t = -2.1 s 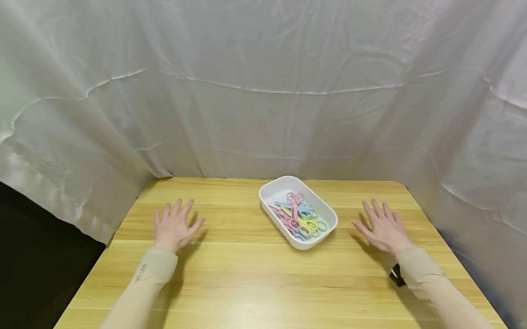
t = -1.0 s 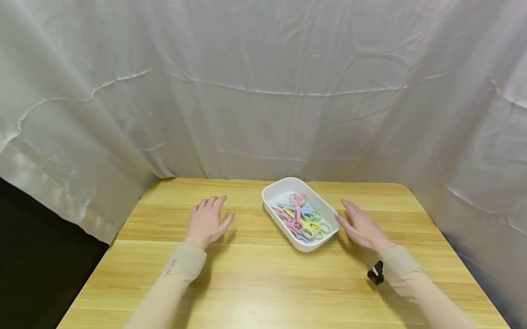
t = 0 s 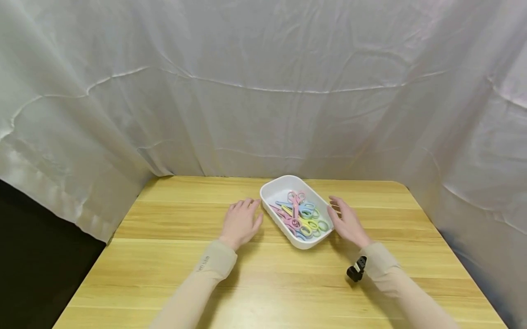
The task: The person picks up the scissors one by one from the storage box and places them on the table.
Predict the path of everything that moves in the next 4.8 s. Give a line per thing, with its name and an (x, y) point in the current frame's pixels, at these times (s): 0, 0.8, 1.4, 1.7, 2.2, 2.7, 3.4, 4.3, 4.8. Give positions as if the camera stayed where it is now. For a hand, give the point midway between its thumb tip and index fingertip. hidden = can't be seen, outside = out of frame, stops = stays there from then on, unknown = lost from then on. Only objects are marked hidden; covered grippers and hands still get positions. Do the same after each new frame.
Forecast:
white plastic storage box: (297, 212) (296, 212) (296, 213) (296, 212) (296, 213) (296, 213) (291, 216) (277, 219) (262, 221)
pink scissors: (296, 204) (296, 204) (295, 205) (295, 204) (296, 205) (296, 205) (292, 208) (278, 211) (266, 214)
light blue scissors: (301, 207) (301, 207) (300, 208) (301, 208) (300, 209) (301, 209) (296, 213) (281, 215) (266, 218)
left hand: (263, 207) (273, 203) (271, 205) (271, 206) (271, 207) (271, 207) (265, 207) (250, 205) (236, 206)
right hand: (331, 201) (327, 201) (327, 202) (327, 202) (326, 203) (326, 205) (321, 212) (305, 221) (288, 230)

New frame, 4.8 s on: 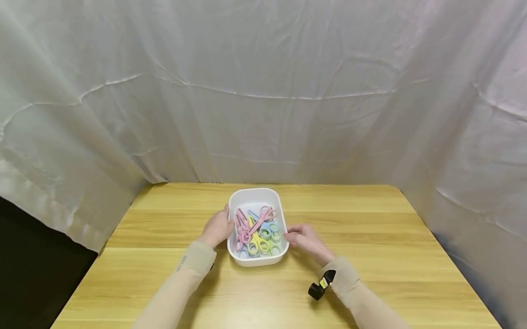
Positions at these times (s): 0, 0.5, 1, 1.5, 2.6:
white plastic storage box: (258, 227) (247, 228) (242, 227) stops
pink scissors: (261, 219) (255, 220) (250, 219) (247, 221) (245, 223)
light blue scissors: (261, 224) (254, 226) (249, 226) stops
left hand: (232, 212) (225, 210) (222, 212) (217, 214) (218, 220)
right hand: (283, 236) (272, 239) (264, 241) (259, 240) (247, 206)

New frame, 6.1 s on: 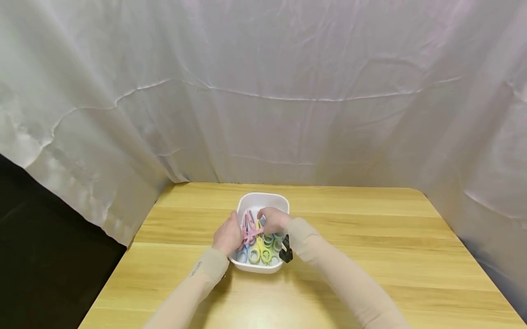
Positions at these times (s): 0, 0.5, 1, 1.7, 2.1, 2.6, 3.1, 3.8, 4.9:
pink scissors: (258, 232) (258, 231) (259, 229) (264, 225) (268, 225) (273, 224) (276, 222) (285, 211) (308, 210)
right hand: (264, 228) (263, 232) (264, 233) (269, 229) (273, 230) (280, 228) (281, 227) (286, 216) (307, 209)

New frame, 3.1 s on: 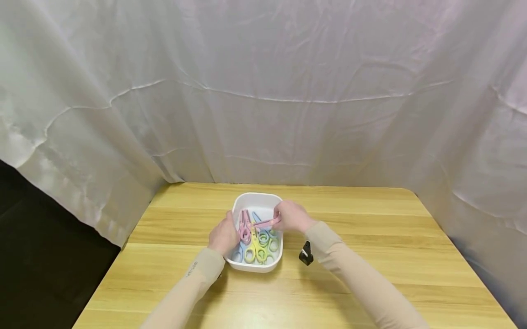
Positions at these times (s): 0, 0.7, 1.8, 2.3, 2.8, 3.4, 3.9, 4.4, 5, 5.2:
pink scissors: (271, 222) (280, 211) (303, 209) (307, 217) (309, 221) (305, 223) (303, 224) stops
right hand: (276, 226) (281, 216) (302, 209) (306, 217) (307, 223) (304, 224) (303, 226) (303, 227) stops

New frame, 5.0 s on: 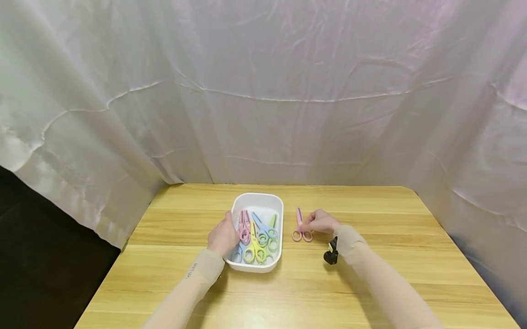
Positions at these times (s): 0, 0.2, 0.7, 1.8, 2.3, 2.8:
right hand: (303, 230) (303, 230) (303, 229) (303, 230) (303, 225) (298, 209)

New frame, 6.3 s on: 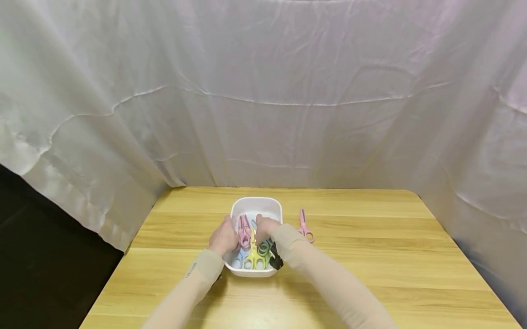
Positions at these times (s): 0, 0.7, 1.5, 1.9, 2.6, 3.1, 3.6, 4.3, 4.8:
light blue scissors: (260, 233) (260, 234) (259, 230) (259, 226) (259, 222) (261, 220) (261, 219) (266, 214) (279, 213)
right hand: (259, 231) (259, 238) (258, 227) (257, 223) (257, 217) (258, 215) (259, 214) (265, 209) (279, 209)

